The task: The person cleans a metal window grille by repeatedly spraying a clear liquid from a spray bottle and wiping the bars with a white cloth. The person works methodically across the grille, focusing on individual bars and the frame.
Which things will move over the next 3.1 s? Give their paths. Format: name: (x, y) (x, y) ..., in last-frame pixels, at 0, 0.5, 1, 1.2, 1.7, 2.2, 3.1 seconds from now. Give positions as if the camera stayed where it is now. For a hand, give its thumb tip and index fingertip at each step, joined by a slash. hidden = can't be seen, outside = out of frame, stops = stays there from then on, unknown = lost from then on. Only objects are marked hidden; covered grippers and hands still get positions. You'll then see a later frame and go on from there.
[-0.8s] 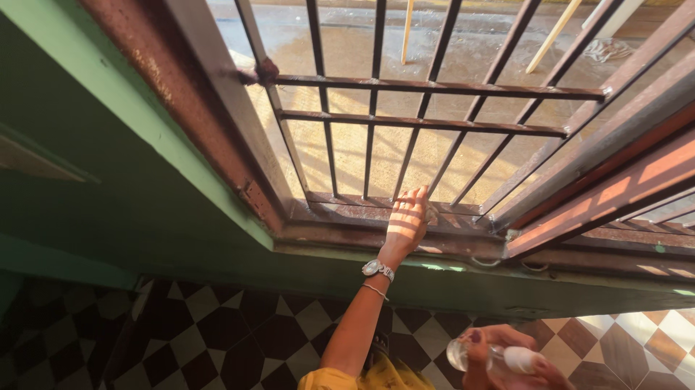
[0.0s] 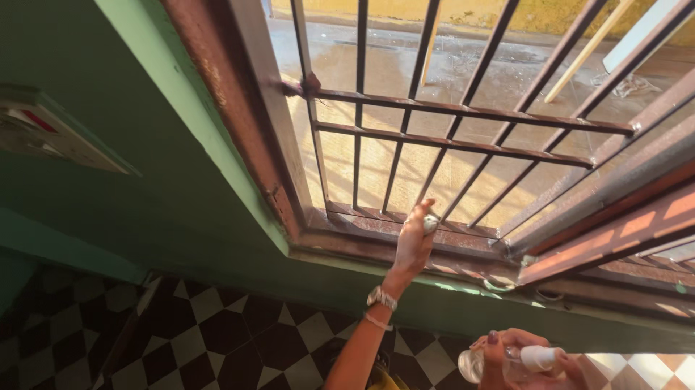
clear spray bottle: (500, 363) (467, 306) (458, 280) (460, 283) (463, 317) stops
small white cloth: (430, 223) (447, 144) (444, 168) (411, 204) (409, 218) (404, 141) (388, 205)
left hand: (433, 224)/(431, 200) (460, 129)/(449, 132) (443, 155)/(443, 158) (416, 201)/(410, 192) (409, 204)/(410, 196) (413, 117)/(400, 120) (394, 195)/(387, 194)
right hand: (503, 326)/(563, 342) (453, 288)/(505, 283) (444, 262)/(490, 250) (444, 265)/(488, 252) (443, 293)/(487, 281) (439, 293)/(481, 281) (440, 297)/(476, 280)

